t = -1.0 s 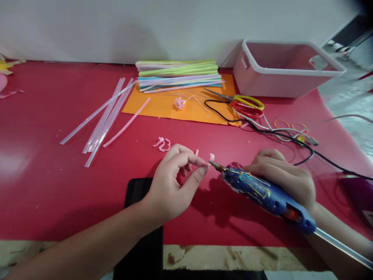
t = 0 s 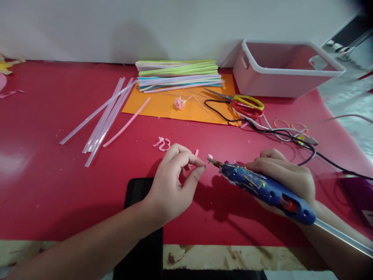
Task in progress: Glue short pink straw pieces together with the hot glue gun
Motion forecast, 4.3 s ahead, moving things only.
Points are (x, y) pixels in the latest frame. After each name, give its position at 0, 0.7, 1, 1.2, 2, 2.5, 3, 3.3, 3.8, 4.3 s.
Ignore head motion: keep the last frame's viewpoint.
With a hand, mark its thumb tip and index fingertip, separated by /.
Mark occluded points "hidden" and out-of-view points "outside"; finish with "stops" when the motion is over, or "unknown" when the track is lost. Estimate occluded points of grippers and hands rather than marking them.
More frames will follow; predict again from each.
blue hot glue gun: (266, 190) (264, 183) (268, 189) (264, 192) (277, 194) (267, 193) (268, 187) (258, 182) (227, 165) (229, 165)
short pink straw piece: (209, 159) (210, 159) (206, 156) (208, 156) (208, 157) (211, 158) (211, 160) (212, 160) (217, 168) (227, 185)
left hand: (200, 166)/(203, 170) (203, 164)/(202, 167) (201, 163)/(200, 165) (202, 165)/(202, 168) (203, 166)/(201, 169) (204, 168)/(205, 169) (204, 167)/(205, 169) (204, 168)/(206, 169) (207, 171)/(210, 174) (215, 189)/(220, 189)
right hand: (248, 181)/(245, 175) (246, 176)/(246, 172) (250, 177)/(246, 176) (251, 177)/(243, 175) (252, 179)/(251, 177) (251, 175)/(245, 177) (248, 176)/(245, 173) (246, 175)/(242, 171) (251, 168)/(236, 156) (229, 189)/(228, 178)

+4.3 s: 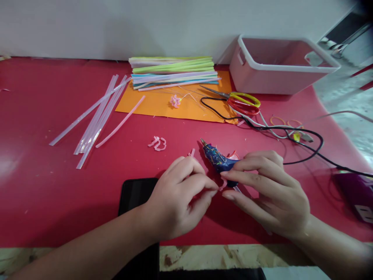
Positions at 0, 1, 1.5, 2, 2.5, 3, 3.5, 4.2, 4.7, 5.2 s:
blue hot glue gun: (224, 164) (224, 164) (224, 164) (224, 164) (224, 166) (238, 163) (258, 158) (251, 166) (248, 168) (247, 168)
short pink straw piece: (223, 184) (226, 187) (218, 177) (211, 166) (204, 157) (220, 179) (224, 187) (222, 186) (221, 185) (223, 188)
left hand: (211, 189)/(216, 188) (208, 188)/(220, 189) (208, 190)/(221, 199) (214, 194)/(221, 204) (197, 163)/(198, 166) (193, 173)/(207, 175) (197, 178)/(210, 184) (197, 177)/(208, 184) (195, 178)/(206, 184) (192, 177)/(207, 185)
right hand: (225, 189)/(224, 178) (231, 202)/(225, 172) (226, 216)/(232, 213) (238, 209)/(232, 216) (247, 172)/(227, 154) unknown

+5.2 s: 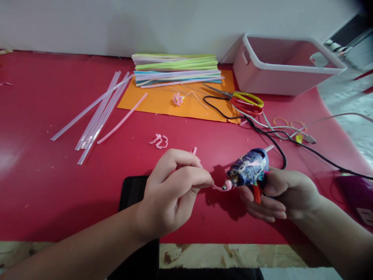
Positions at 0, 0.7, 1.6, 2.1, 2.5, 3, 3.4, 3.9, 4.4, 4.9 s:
blue hot glue gun: (251, 168) (251, 169) (248, 168) (250, 170) (252, 170) (260, 154) (258, 144) (244, 160) stops
left hand: (195, 175)/(210, 183) (196, 177)/(213, 186) (195, 177)/(210, 183) (198, 178)/(212, 184) (199, 178)/(213, 186) (202, 177)/(214, 184) (203, 176)/(214, 182) (204, 178)/(216, 183) (208, 184)/(218, 188) (210, 187)/(218, 191)
right hand: (269, 193)/(251, 200) (269, 192)/(255, 202) (264, 192)/(245, 199) (267, 195)/(246, 201) (270, 194)/(251, 203) (269, 178)/(255, 181) (249, 155)/(256, 162) (240, 168)/(272, 179) (233, 194)/(230, 180) (229, 193)/(224, 185)

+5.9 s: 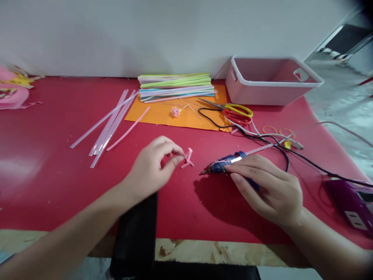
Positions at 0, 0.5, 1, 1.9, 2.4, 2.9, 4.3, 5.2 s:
short pink straw piece: (186, 156) (159, 148) hidden hidden hidden hidden hidden hidden
short pink straw piece: (189, 155) (189, 155) (189, 155) (202, 158) (208, 180) (210, 177) (207, 177) (208, 180)
left hand: (181, 156)/(182, 158) (154, 148)/(159, 150) (179, 155)/(185, 157) (199, 162)/(199, 163) (204, 183)/(207, 183) (205, 182)/(205, 182) (200, 183)/(197, 190) (200, 186)/(198, 194)
right hand: (234, 176)/(226, 171) (230, 179)/(223, 177) (227, 175)/(220, 175) (216, 171)/(212, 160) (217, 181)/(212, 182) (216, 180)/(215, 177) (213, 182)/(211, 183) (212, 182)/(212, 187)

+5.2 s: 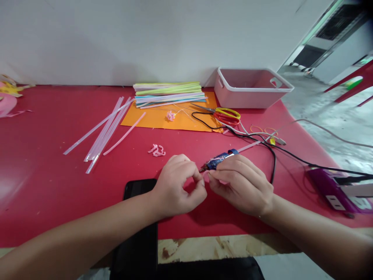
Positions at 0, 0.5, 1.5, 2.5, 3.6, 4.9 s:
blue hot glue gun: (222, 158) (222, 158) (222, 158) (261, 118) (231, 159) (228, 157)
short pink straw piece: (206, 173) (206, 169) (209, 173) (187, 141) (187, 148) (190, 153)
left hand: (199, 180)/(198, 187) (201, 172)/(200, 177) (203, 174)/(203, 177) (187, 145)/(188, 150) (188, 153)/(184, 165) (189, 160)/(184, 170)
right hand: (210, 176)/(210, 180) (214, 172)/(206, 168) (210, 179)/(209, 168) (258, 140)/(255, 141) (218, 174)/(221, 176) (222, 175)/(225, 178)

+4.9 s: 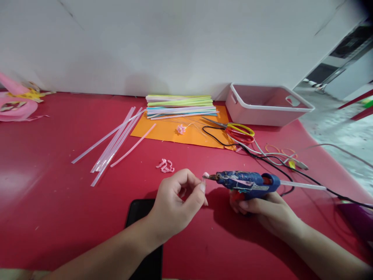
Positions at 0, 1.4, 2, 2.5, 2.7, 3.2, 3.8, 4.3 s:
blue hot glue gun: (248, 184) (252, 185) (252, 185) (257, 185) (252, 186) stops
short pink straw piece: (205, 176) (206, 177) (206, 177) (204, 175) (205, 175) (207, 177) (212, 181) (213, 182)
left hand: (204, 185)/(199, 196) (204, 185)/(199, 197) (205, 187)/(199, 197) (202, 186)/(197, 196) (203, 184)/(197, 195) (203, 185)/(199, 195) (204, 189)/(203, 199) (206, 190)/(205, 202)

